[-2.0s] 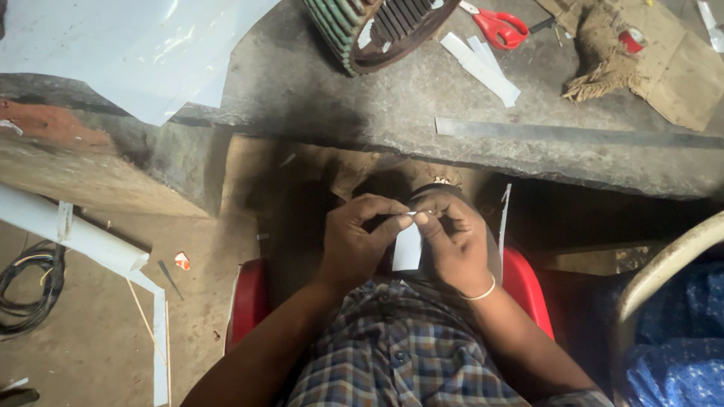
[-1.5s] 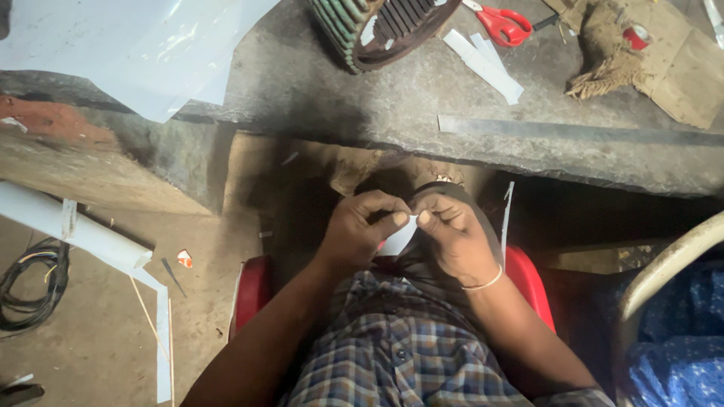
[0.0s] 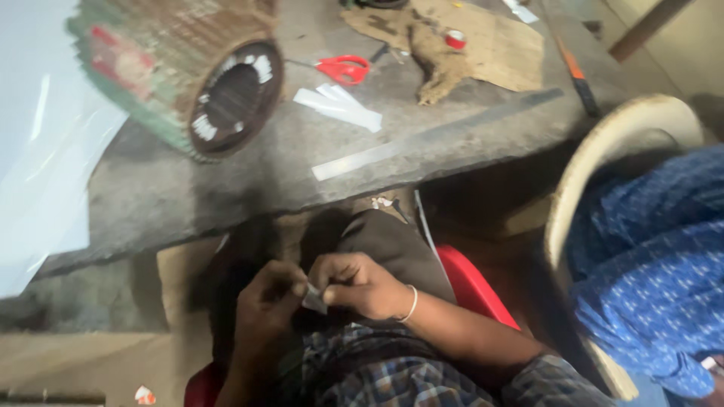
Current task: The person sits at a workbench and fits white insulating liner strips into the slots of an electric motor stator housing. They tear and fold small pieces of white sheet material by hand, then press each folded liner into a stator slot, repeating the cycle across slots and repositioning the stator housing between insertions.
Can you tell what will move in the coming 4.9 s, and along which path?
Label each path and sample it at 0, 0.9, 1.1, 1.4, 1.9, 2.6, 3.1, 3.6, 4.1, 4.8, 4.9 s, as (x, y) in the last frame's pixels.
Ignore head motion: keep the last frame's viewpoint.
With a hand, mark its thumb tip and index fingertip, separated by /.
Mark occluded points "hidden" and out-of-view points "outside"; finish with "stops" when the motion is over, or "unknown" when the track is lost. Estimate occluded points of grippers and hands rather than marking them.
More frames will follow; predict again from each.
white insulating liner strip: (313, 297) (331, 292) (333, 292) (331, 295) (331, 301) (320, 289) (320, 297) (324, 292) (333, 287) (271, 190) (275, 186)
long steel ruler: (439, 135) (439, 135) (439, 135) (439, 135) (439, 135) (439, 135) (439, 135) (439, 135) (439, 135) (449, 121) (444, 119)
left hand: (305, 284)/(301, 282) (313, 270)/(311, 260) (315, 271)/(315, 261) (314, 274)/(311, 266) (314, 274)/(313, 269) (315, 273)/(315, 266) (312, 273)/(317, 269) (318, 275)/(322, 276) (329, 279)/(329, 281) (318, 219)/(305, 190) (312, 212)/(307, 185)
right hand: (327, 298)/(329, 296) (334, 264)/(330, 261) (334, 266)/(331, 263) (335, 266)/(328, 257) (334, 267)/(329, 264) (329, 265)/(326, 265) (335, 265)/(332, 268) (335, 268)/(333, 273) (338, 260)/(334, 264) (332, 160)/(326, 146) (327, 159)/(320, 144)

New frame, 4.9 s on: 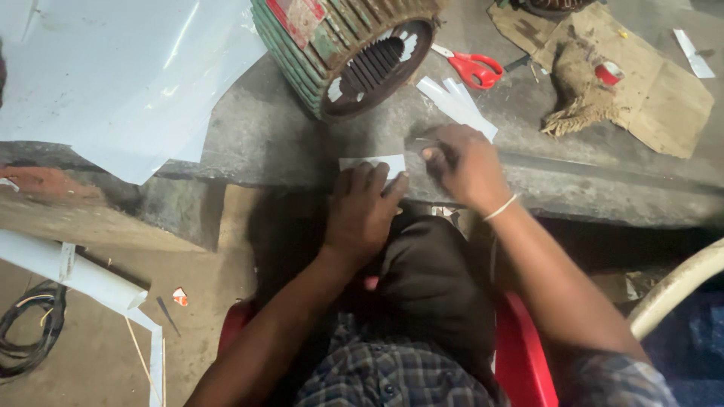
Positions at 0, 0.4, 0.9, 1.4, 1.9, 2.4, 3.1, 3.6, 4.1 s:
white insulating liner strip: (372, 167) (371, 164) (377, 165) (384, 166) (377, 168) (379, 169) (374, 168) (401, 268) (425, 262)
long steel ruler: (571, 161) (552, 166) (548, 155) (571, 170) (567, 170) (546, 165) (563, 170) (554, 171) (554, 171)
left hand: (396, 205)/(402, 177) (393, 200)/(407, 174) (391, 200)/(400, 172) (402, 209)/(397, 186) (409, 210)/(410, 180) (392, 202)/(409, 179) (390, 202)/(388, 180) (393, 254)/(394, 248) (401, 268)/(406, 245)
right hand: (428, 157)/(427, 141) (420, 170)/(404, 148) (410, 157)/(401, 138) (429, 176)/(425, 162) (429, 169)/(424, 153) (416, 155)/(406, 137) (420, 181)/(416, 151) (408, 252)/(404, 250) (416, 285)/(419, 250)

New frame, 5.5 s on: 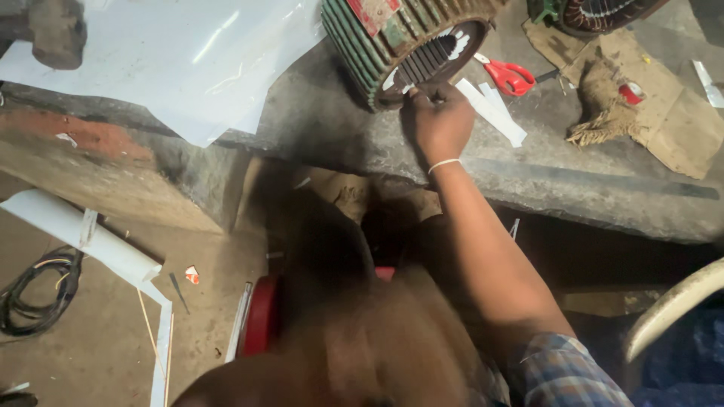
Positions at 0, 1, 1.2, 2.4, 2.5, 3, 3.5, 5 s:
white insulating liner strip: (414, 92) (409, 91) (411, 91) (398, 95) (397, 96) stops
left hand: (422, 373)/(453, 392) (330, 201)/(338, 190) (330, 202)/(338, 191) outside outside (342, 10)/(347, 13) (339, 10)/(345, 11) (317, 19)/(324, 14)
right hand: (415, 91)/(422, 88) (409, 94)/(418, 97) (417, 102)/(420, 103) (412, 95)/(413, 99) (413, 99)/(412, 95) (407, 102)/(412, 100) stops

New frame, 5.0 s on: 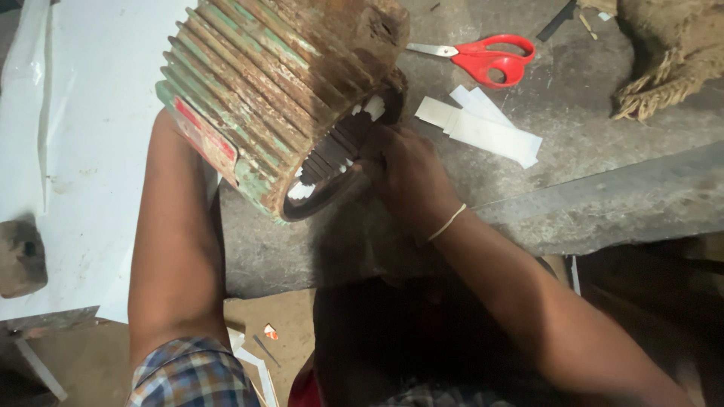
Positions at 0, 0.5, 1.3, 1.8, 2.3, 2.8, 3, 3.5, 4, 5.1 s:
white insulating liner strip: hidden (464, 114) (435, 363) (447, 390) (450, 392) (449, 401) (446, 400) (439, 375) (438, 380) (443, 374)
left hand: (245, 80)/(253, 67) (94, 149)/(102, 132) (423, 350)/(418, 322) (429, 356)/(431, 338) (434, 381)/(433, 369) (433, 380)/(432, 369) (434, 382)/(434, 372) (434, 363)/(436, 354) (436, 365)/(439, 365) (441, 375)/(439, 374)
right hand: (361, 161)/(372, 155) (465, 118)/(481, 98) (449, 356)/(437, 318) (451, 351)/(444, 343) (458, 347)/(451, 334) (454, 348)/(450, 341) (454, 352)/(452, 348) (453, 349)/(452, 344) (456, 339)/(453, 337) (457, 345)/(455, 342)

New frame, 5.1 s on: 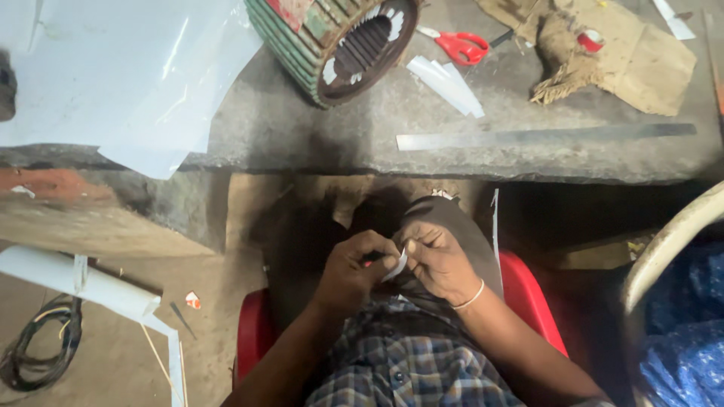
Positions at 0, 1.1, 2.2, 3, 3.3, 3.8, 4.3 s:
white insulating liner strip: (396, 266) (398, 273) (397, 279) (388, 274) (389, 279) (389, 270) (391, 270)
left hand: (396, 262)/(395, 260) (388, 244)/(390, 234) (392, 251)/(394, 247) (391, 254)/(393, 254) (389, 254)/(394, 259) (389, 248)/(391, 251) (386, 247)/(387, 248)

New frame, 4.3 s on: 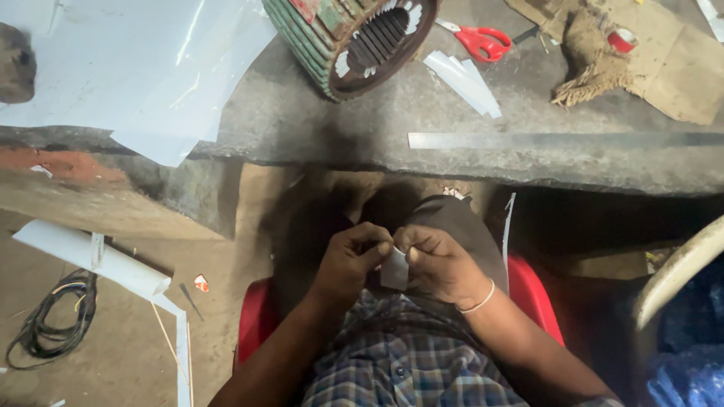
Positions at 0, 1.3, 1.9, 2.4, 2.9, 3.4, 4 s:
white insulating liner strip: (395, 269) (374, 140) (374, 140) (392, 145) (375, 140) stops
long steel ruler: (566, 140) (547, 127) (544, 120) (574, 129) (567, 129) (546, 121) (545, 119)
left hand: (392, 245)/(393, 247) (394, 176)/(403, 149) (387, 168)/(387, 140) (388, 176)/(403, 155) (412, 185)/(409, 150) (399, 175)/(406, 151) (392, 173)/(396, 154)
right hand: (413, 253)/(405, 257) (416, 140)/(402, 118) (410, 133)/(401, 115) (440, 131)/(446, 123) (424, 138)/(423, 126) (410, 131)/(405, 115) (422, 160)/(405, 143)

